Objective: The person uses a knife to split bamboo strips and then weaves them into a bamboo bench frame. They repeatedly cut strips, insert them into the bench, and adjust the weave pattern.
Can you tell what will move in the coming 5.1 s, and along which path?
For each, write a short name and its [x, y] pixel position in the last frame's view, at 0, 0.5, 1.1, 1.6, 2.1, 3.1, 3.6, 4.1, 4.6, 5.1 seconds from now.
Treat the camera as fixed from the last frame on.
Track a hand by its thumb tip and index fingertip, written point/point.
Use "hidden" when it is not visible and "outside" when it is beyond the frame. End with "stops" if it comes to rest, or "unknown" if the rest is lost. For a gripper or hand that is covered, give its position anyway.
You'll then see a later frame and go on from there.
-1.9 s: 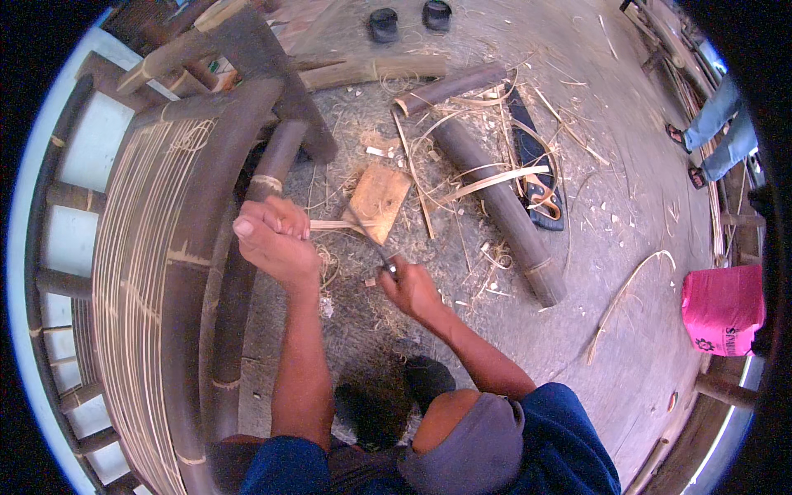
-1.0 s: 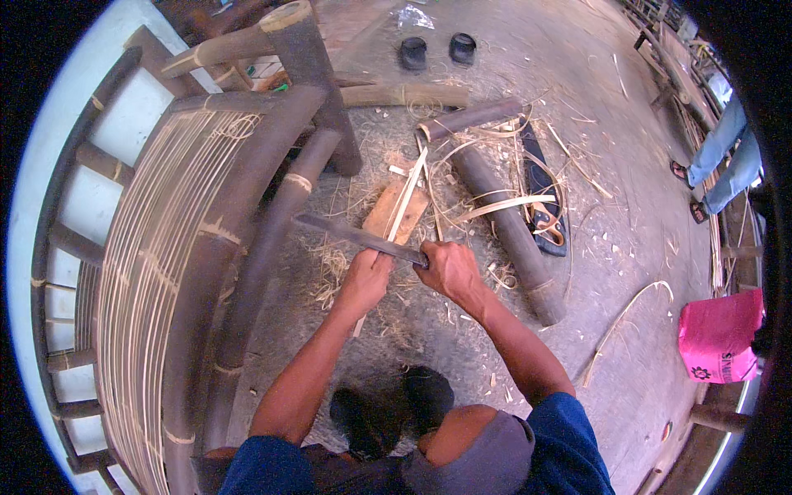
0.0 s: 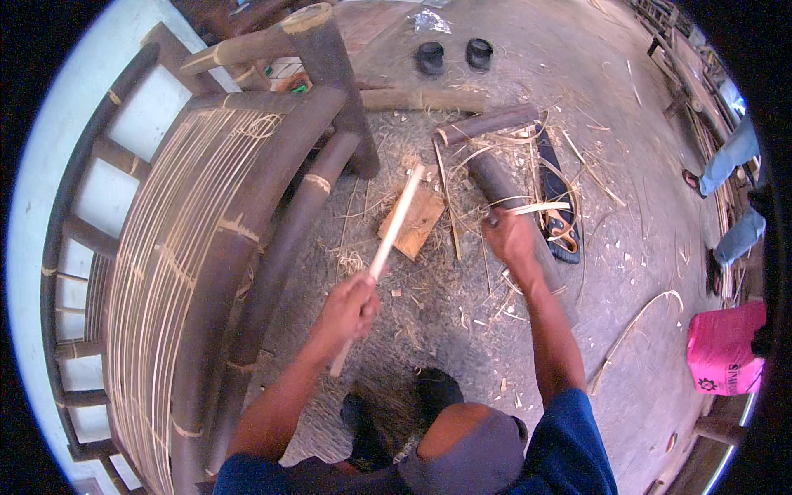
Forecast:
long knife with dark handle: [476, 210] [397, 216] [327, 156] [204, 184] stops
thin flat bamboo slat: [380, 260] [375, 265] [157, 219] [150, 249] [128, 242] [111, 252] [66, 319] [82, 321] [73, 309] [82, 297]
left hand: [378, 285]/[390, 289] [365, 305]/[376, 306] [156, 241]/[168, 243] [153, 257]/[158, 250] [154, 252]/[160, 241] [147, 262]/[155, 257] [168, 247]/[179, 238] [177, 246]/[188, 237] [178, 237]/[187, 226] [184, 227]/[192, 215]
right hand: [478, 229]/[486, 222] [458, 246]/[462, 237] [379, 196]/[401, 187] [229, 179]/[238, 148] [120, 197]/[126, 208] [95, 219]/[106, 220] [75, 358]/[74, 348] [96, 373]/[93, 363] [73, 332]/[73, 324] [80, 325]/[82, 321]

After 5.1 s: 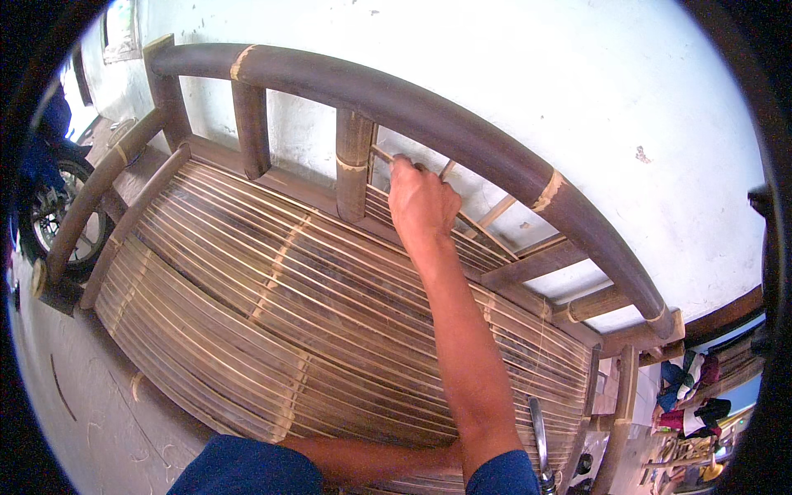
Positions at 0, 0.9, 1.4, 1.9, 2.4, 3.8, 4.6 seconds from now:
long knife with dark handle: [540, 443] [540, 443] [540, 443] [535, 437] outside outside outside
thin flat bamboo slat: [448, 205] [442, 220] [446, 219] [446, 219] hidden hidden hidden
left hand: [513, 460]/[518, 453] [498, 473]/[505, 465] [483, 459]/[491, 450] [478, 449]/[476, 441] [490, 441]/[484, 431] outside outside
right hand: [396, 173]/[400, 174] [455, 239]/[483, 234] [483, 339]/[515, 313] [528, 461]/[547, 454] outside outside outside

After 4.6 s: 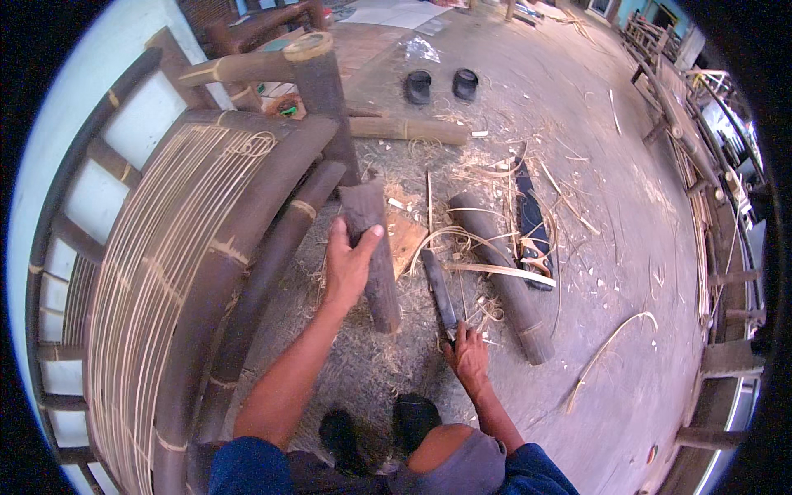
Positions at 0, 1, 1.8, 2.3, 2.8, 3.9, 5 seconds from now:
long knife with dark handle: [441, 297] [416, 220] [432, 228] [446, 237] [459, 235] [417, 222] [433, 217]
dark bamboo section, split down to a slat: [371, 254] [414, 269] [424, 264] [434, 282] [440, 283] [402, 262] [422, 271]
left hand: [376, 226]/[366, 215] [425, 265]/[419, 257] [431, 278]/[419, 265] [424, 279]/[411, 257] [452, 274]/[441, 259] [398, 246]/[398, 235] [396, 180]/[390, 172]
right hand: [446, 345]/[462, 323] [434, 302]/[447, 283] [448, 311]/[460, 298] [472, 313]/[482, 301] [471, 316]/[480, 306] [430, 315]/[441, 302] [434, 298]/[452, 302]

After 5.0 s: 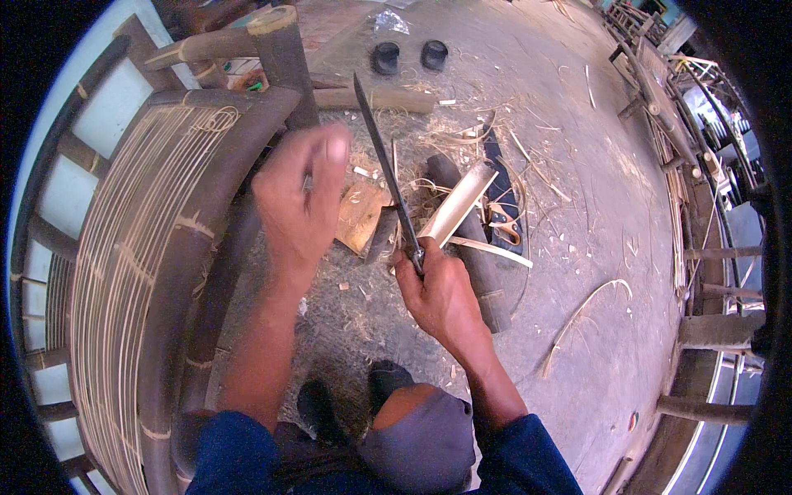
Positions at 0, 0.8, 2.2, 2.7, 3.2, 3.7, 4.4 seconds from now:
long knife with dark handle: [389, 173] [403, 192] [386, 292] [429, 240] [366, 253] [384, 255] [369, 289]
dark bamboo section, split down to a slat: [385, 233] [398, 231] [342, 233] [293, 223] [281, 235] [284, 232] [286, 249]
wide bamboo half with pale inside: [457, 207] [457, 207] [457, 207] [442, 204] [416, 209] stops
small wooden chopping block: [360, 215] [360, 215] [360, 215] [360, 215] [360, 215] [347, 247] [327, 273]
narrow pale bamboo offcut: hidden hidden [378, 243] [443, 217] [424, 228] stops
left hand: [351, 140]/[348, 133] [415, 215]/[406, 209] [313, 176]/[311, 175] [226, 168]/[237, 167] [191, 187]/[210, 184] [192, 196]/[211, 195] [205, 220]/[232, 234]
right hand: [398, 260]/[416, 264] [420, 276]/[429, 266] [396, 330]/[409, 332] [425, 271]/[437, 274] [383, 286]/[394, 284] [394, 284]/[406, 282] [380, 335]/[388, 333]

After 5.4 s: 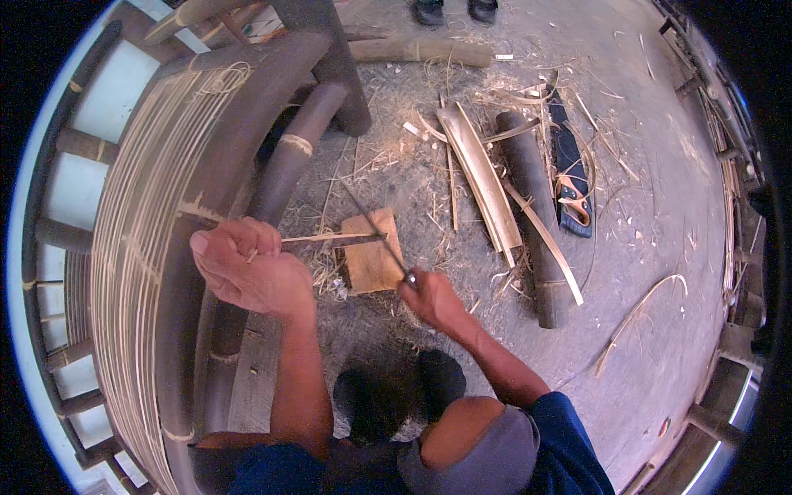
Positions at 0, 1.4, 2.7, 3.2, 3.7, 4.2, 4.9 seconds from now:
long knife with dark handle: [376, 231] [371, 226] [374, 202] [481, 179] [524, 177] [538, 149] [467, 178]
dark bamboo section, split down to a slat: [309, 240] [315, 240] [398, 214] [411, 232] [412, 245] [413, 226] [404, 179]
left hand: [191, 231]/[237, 248] [206, 230]/[255, 244] [403, 217]/[410, 223] [412, 239]/[416, 219] [415, 253]/[410, 230] [412, 255]/[409, 230] [416, 185]/[414, 169]
right hand: [400, 284]/[411, 281] [393, 280]/[405, 280] [441, 237]/[454, 227] [499, 213]/[508, 201] [518, 207]/[528, 202] [533, 204]/[541, 209] [495, 253]/[457, 236]

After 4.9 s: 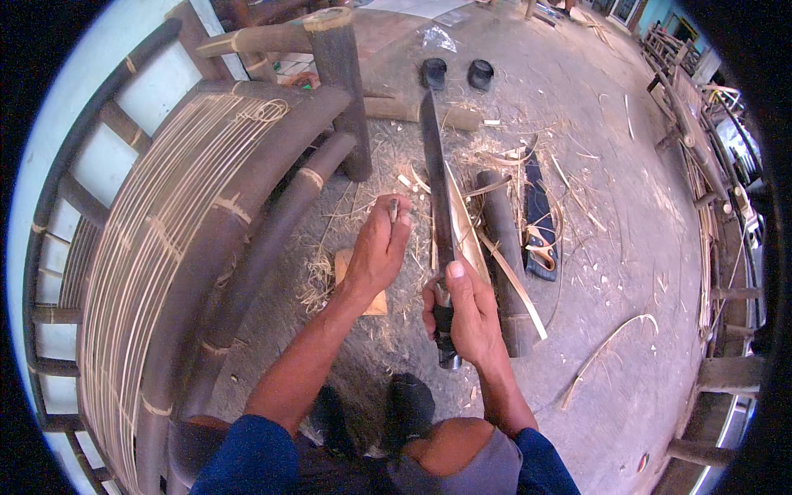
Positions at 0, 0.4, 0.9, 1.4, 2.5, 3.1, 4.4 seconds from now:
long knife with dark handle: [438, 210] [424, 208] [418, 209] [420, 208] [455, 210] [389, 228] [384, 261]
dark bamboo section, split down to a slat: [394, 213] [410, 237] [413, 238] [414, 238] [461, 213] [393, 233] [359, 231]
small wooden chopping block: [358, 282] [358, 282] [358, 282] [358, 282] [413, 252] [418, 246] [418, 246]
left hand: [402, 217]/[402, 207] [414, 249]/[414, 228] [416, 250]/[417, 226] [412, 252]/[417, 229] [384, 266]/[378, 254] [363, 212]/[370, 231] [292, 204]/[312, 239]
right hand: [454, 263]/[429, 256] [448, 254]/[418, 258] [442, 254]/[421, 283] [442, 260]/[424, 247] [468, 252]/[465, 228] [402, 280]/[416, 251] [388, 293]/[398, 294]

